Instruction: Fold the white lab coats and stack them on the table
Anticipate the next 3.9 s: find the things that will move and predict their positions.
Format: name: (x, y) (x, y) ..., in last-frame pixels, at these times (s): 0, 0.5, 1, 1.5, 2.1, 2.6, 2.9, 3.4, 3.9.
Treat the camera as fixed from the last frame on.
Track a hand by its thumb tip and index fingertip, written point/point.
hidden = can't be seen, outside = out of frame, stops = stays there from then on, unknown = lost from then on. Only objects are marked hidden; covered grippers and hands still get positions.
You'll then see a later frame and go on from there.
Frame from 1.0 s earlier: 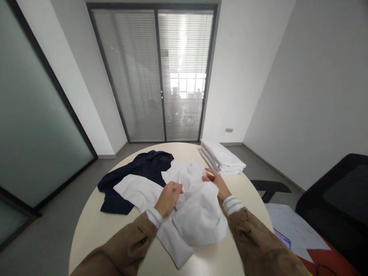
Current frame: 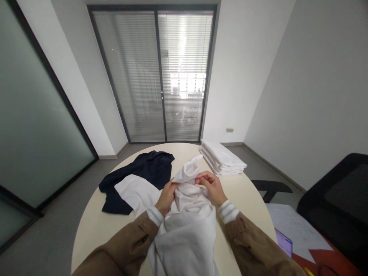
left hand: (181, 181)/(185, 178) (173, 177)/(179, 174) (174, 175)/(171, 168) (184, 193)/(185, 178) (167, 174)/(166, 174) (159, 176)/(159, 168) (159, 175)/(158, 171) (166, 182)/(161, 187) (164, 173)/(159, 163)
right hand: (199, 178)/(197, 178) (193, 187)/(188, 180) (201, 178)/(195, 176) (197, 181)/(188, 181) (207, 174)/(204, 166) (205, 181)/(203, 171) (207, 175)/(203, 172) (203, 182)/(201, 169) unknown

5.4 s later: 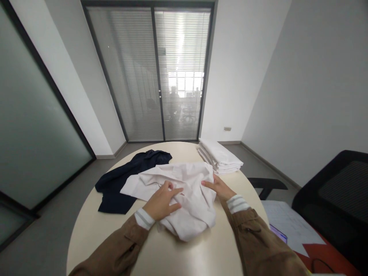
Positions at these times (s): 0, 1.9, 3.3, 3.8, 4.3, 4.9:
white lab coat: (185, 196) (178, 184) (179, 209) (175, 208) (174, 206) (173, 201)
left hand: (181, 206)/(183, 190) (153, 176)/(153, 163) (162, 161)/(163, 166) (151, 157)/(154, 162) (160, 165)/(163, 160) (153, 159)/(145, 158)
right hand: (202, 182)/(200, 174) (210, 170)/(214, 163) (209, 176)/(204, 172) (208, 188)/(204, 184) unknown

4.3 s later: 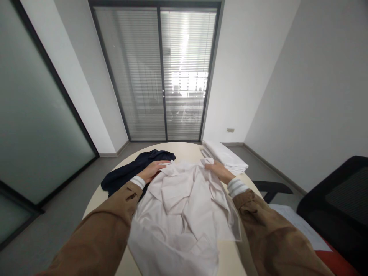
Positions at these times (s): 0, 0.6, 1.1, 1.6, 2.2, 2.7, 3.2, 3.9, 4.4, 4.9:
white lab coat: (181, 209) (179, 203) (180, 205) (182, 200) (186, 197) (186, 198) (188, 212) stops
left hand: (168, 166)/(170, 162) (159, 160)/(151, 159) (156, 172)/(153, 175) (153, 180)/(150, 172) (159, 178)/(156, 167) (180, 249)/(195, 234) (188, 263)/(176, 259) outside (166, 207)/(158, 211) (133, 199)/(132, 196)

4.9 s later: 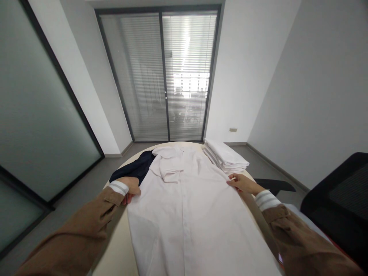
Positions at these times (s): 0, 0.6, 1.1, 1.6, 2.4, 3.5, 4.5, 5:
left hand: (138, 192)/(138, 189) (156, 179)/(153, 182) (144, 163)/(145, 169) (147, 162)/(146, 164) (148, 163)/(150, 159) unknown
right hand: (225, 183)/(229, 182) (226, 184)/(229, 184) (227, 186)/(230, 185) (228, 186)/(232, 182) (184, 171)/(184, 170) (205, 207)/(210, 205) (158, 252)/(161, 232) outside

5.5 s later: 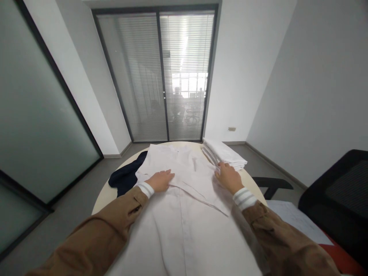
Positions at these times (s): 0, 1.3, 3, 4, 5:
right hand: (215, 172)/(217, 167) (205, 187)/(198, 185) (218, 185)/(224, 189) (239, 128)/(238, 136) (193, 143)/(193, 139)

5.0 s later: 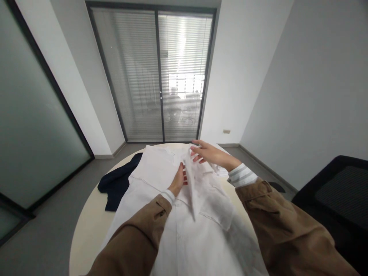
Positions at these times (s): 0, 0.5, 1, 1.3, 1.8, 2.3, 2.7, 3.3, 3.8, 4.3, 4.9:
white lab coat: (179, 205) (181, 206) (179, 208) (179, 207) (179, 206) (180, 204) (185, 201) (182, 197) (181, 198) (177, 199) (177, 204)
right hand: (192, 147)/(192, 143) (204, 180)/(205, 172) (217, 175)/(215, 172) (215, 175)/(212, 173) (212, 183)/(208, 180) (212, 181)/(211, 178) (213, 180)/(212, 177) (218, 180)/(217, 178) (217, 182)/(214, 179) (217, 182)/(212, 176) (215, 181)/(212, 175)

